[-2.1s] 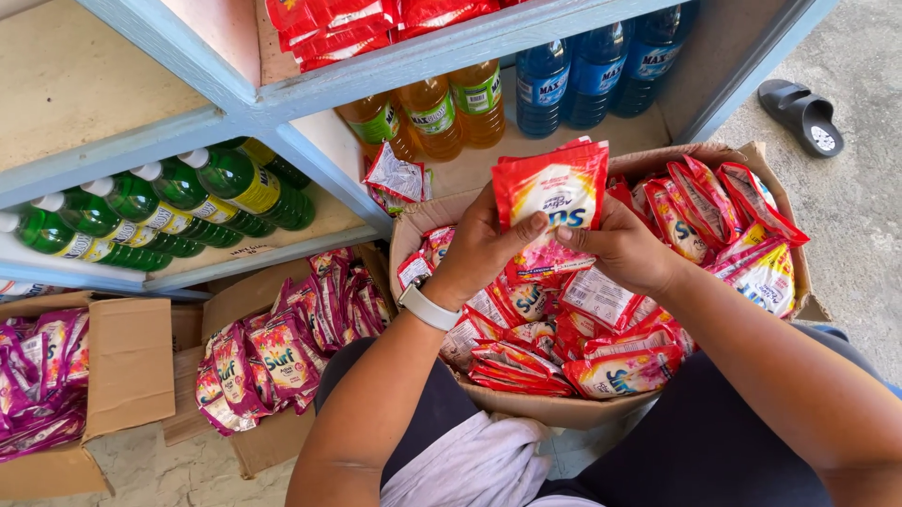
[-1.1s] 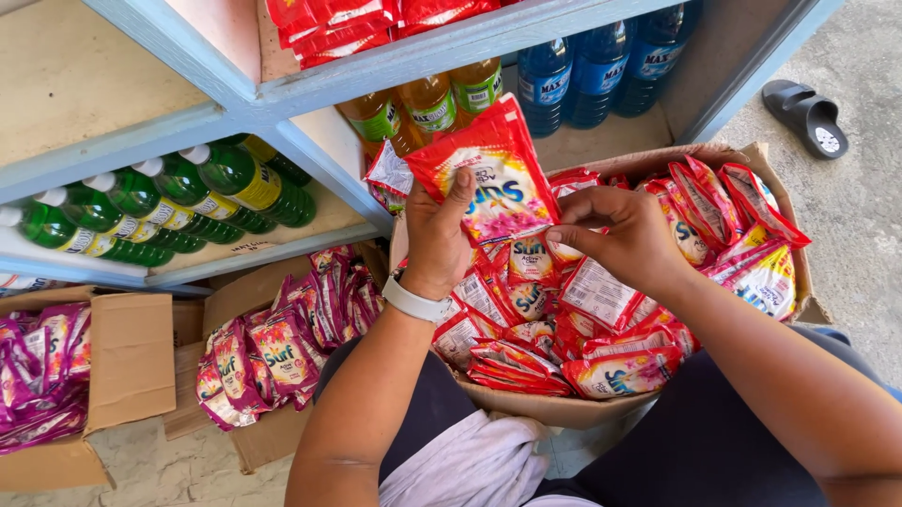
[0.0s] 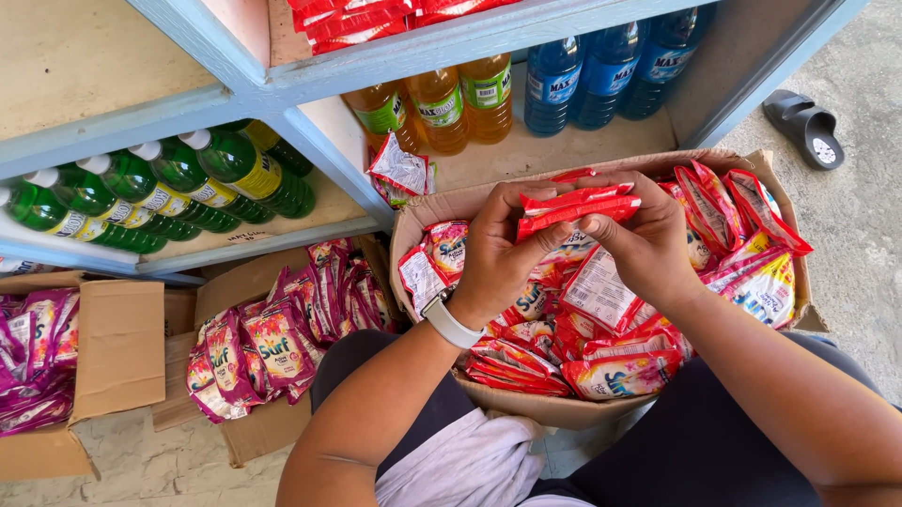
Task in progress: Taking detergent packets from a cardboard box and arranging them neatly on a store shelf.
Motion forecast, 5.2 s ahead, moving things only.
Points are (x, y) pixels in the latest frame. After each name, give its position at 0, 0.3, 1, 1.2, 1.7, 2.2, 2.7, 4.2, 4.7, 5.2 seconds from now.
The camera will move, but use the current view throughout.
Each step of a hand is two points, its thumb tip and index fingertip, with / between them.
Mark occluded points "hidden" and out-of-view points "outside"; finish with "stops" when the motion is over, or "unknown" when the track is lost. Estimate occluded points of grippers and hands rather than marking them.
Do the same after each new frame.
folded strip of red Surf sachets: (575, 210) (576, 211) (565, 216) (560, 219) (550, 100) outside outside outside outside hidden
folded strip of red Surf sachets: (603, 290) (603, 290) (603, 290) (603, 290) (603, 290) (603, 290) (603, 290) (603, 290) (603, 290) (607, 259)
left hand: (565, 229)/(549, 202) (563, 232)/(541, 211) (560, 225)/(571, 198) (546, 222)/(559, 204) (526, 166)/(532, 94) outside outside (395, 4)/outside (534, 244)/(544, 228) (587, 260)/(582, 238)
right hand: (587, 223)/(588, 187) (586, 226)/(592, 192) (598, 183)/(593, 179) (577, 228)/(569, 203) (582, 144)/(575, 63) outside outside (661, 42)/(626, 33) (572, 227)/(561, 196) (596, 221)/(581, 187)

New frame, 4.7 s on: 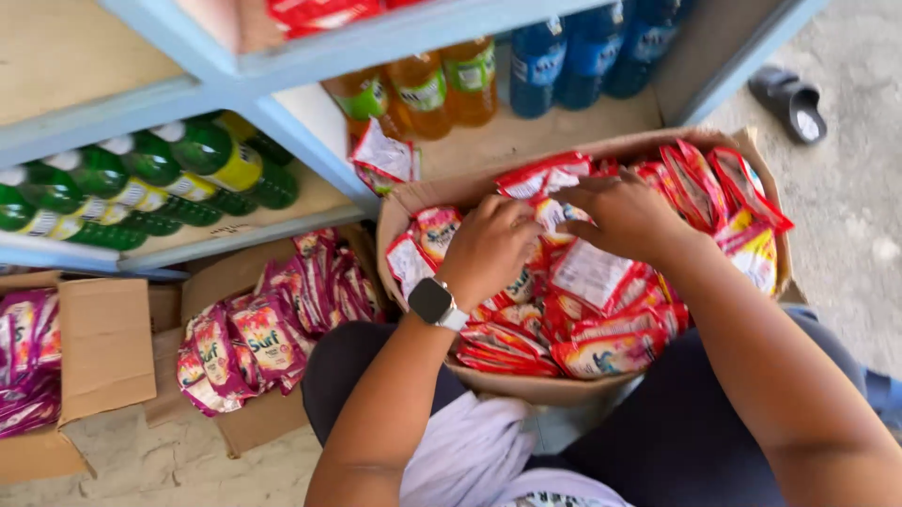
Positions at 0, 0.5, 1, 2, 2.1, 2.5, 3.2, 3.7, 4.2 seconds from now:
folded strip of red Surf sachets: (592, 275) (601, 263) (550, 209) (543, 206) (533, 183) (549, 200) (547, 201) (550, 207) (549, 192)
left hand: (529, 249)/(539, 233) (581, 261)/(575, 238) (499, 178)/(508, 162) (449, 150)/(537, 159) (450, 136)/(526, 140) (521, 190)/(524, 169) (520, 191)/(515, 174) (529, 192)/(520, 184) (543, 210)/(533, 191)
right hand: (567, 230)/(556, 198) (591, 224)/(576, 188) (542, 239)/(526, 203) (620, 171)/(532, 194) (586, 204)/(537, 207) (575, 211)/(549, 200) (581, 191)/(584, 170) (583, 189)/(592, 185) (641, 139)/(639, 151)

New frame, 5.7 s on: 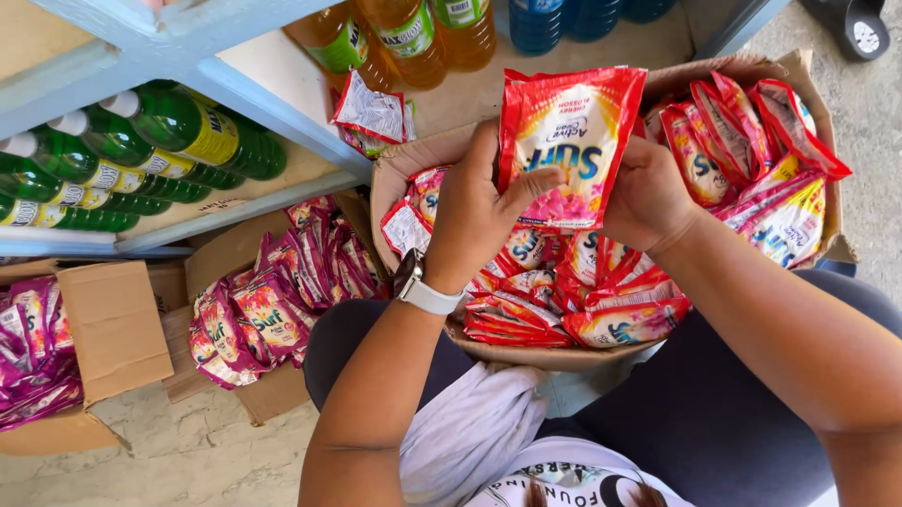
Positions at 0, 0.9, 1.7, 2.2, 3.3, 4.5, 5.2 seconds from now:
folded strip of red Surf sachets: (567, 148) (556, 174) (546, 186) (544, 176) (529, 164) (525, 169) outside
left hand: (561, 173)/(531, 127) (566, 195)/(511, 126) (548, 186)/(506, 115) (561, 196)/(551, 148) (540, 174)/(522, 130) (531, 170)/(525, 132) outside
right hand: (600, 137)/(552, 131) (570, 145)/(546, 151) (547, 175)/(530, 178) (556, 170)/(553, 158) (552, 166)/(537, 162) (551, 193)/(556, 147) outside

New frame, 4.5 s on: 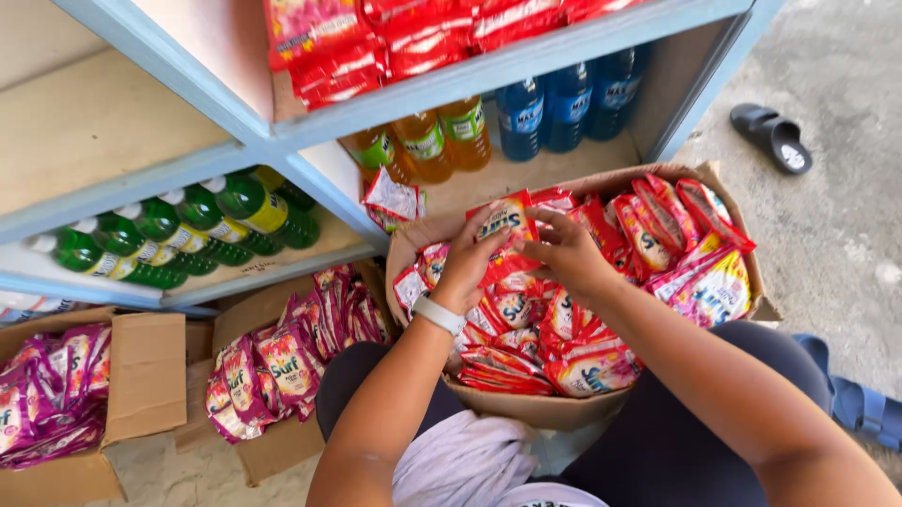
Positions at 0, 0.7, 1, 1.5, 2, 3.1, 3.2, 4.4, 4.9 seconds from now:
folded strip of red Surf sachets: (503, 228) outside outside outside outside hidden hidden hidden hidden
folded strip of red Surf sachets: (558, 221) (558, 221) (558, 221) (558, 221) (558, 221) (558, 221) (558, 221) (558, 221) (546, 236)
left hand: (507, 229)/(503, 202) outside outside outside outside (511, 230)/(507, 205) (525, 257)/(526, 235) (542, 279)/(537, 249) (547, 276)/(530, 230)
right hand: (522, 244)/(526, 212) outside outside outside outside (538, 247)/(522, 210) (562, 271)/(549, 240) (570, 263)/(566, 217) (578, 237)/(560, 223)

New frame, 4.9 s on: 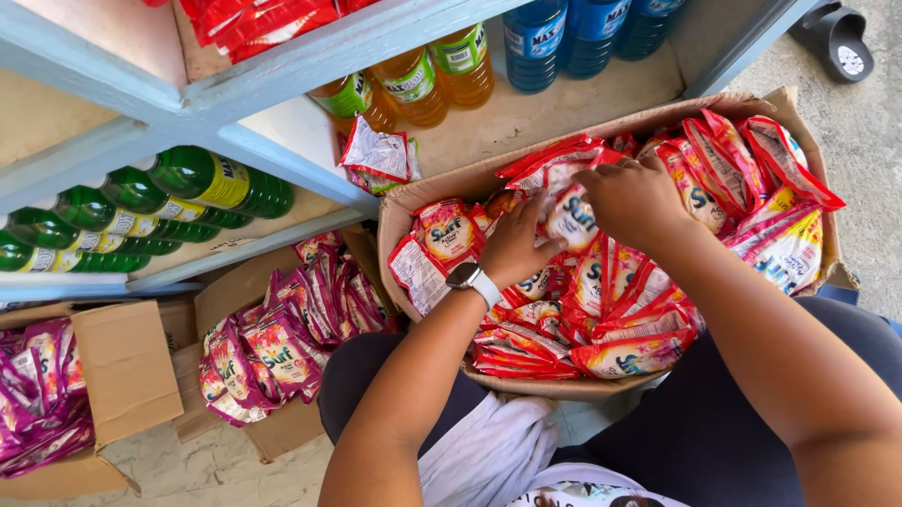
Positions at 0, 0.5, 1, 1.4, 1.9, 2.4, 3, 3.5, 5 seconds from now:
folded strip of red Surf sachets: (572, 217) (582, 214) (558, 199) (674, 135) (584, 184) (580, 188) (590, 218) (612, 220) (601, 186)
left hand: (563, 242)/(543, 189) (563, 210)/(556, 212) (505, 182)/(508, 182) (580, 233)/(572, 220) (538, 193)/(529, 189) (533, 185)/(526, 150) (571, 213)/(556, 205) (607, 268)/(596, 180) (573, 201)/(526, 137)
right hand: (601, 198)/(579, 179) (596, 184)/(594, 151) (599, 150)/(554, 216) (708, 105)/(689, 82) (596, 188)/(585, 173) (612, 167)/(613, 154) (595, 199)/(593, 190) (613, 195)/(618, 186) (590, 177)/(567, 170)

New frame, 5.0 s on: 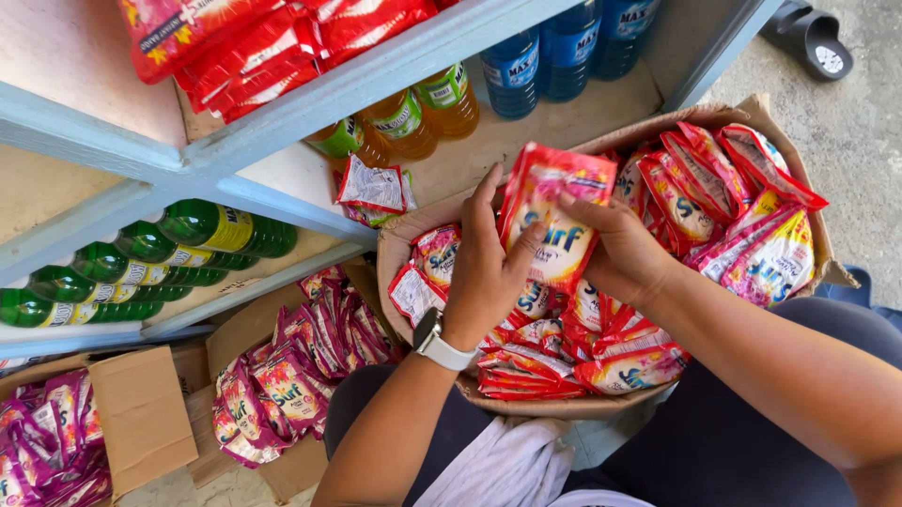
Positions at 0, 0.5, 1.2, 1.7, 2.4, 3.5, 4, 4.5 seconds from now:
folded strip of red Surf sachets: (555, 214) (546, 177) (516, 218) (530, 235) (534, 246) (542, 216) (535, 205) (523, 229)
left hand: (544, 224)/(494, 168) (508, 202)/(503, 180) (500, 213)/(452, 153) (488, 191)/(472, 166) (511, 212)/(512, 190) (532, 233)/(520, 181) (530, 242)/(456, 137) (505, 225)/(425, 128)
right hand: (562, 199)/(543, 192) (603, 174)/(609, 139) (545, 263)/(521, 221) (554, 217)/(547, 213) (557, 205)/(529, 230) (562, 205)/(551, 207) (574, 173)/(556, 165) (546, 255)/(533, 210)

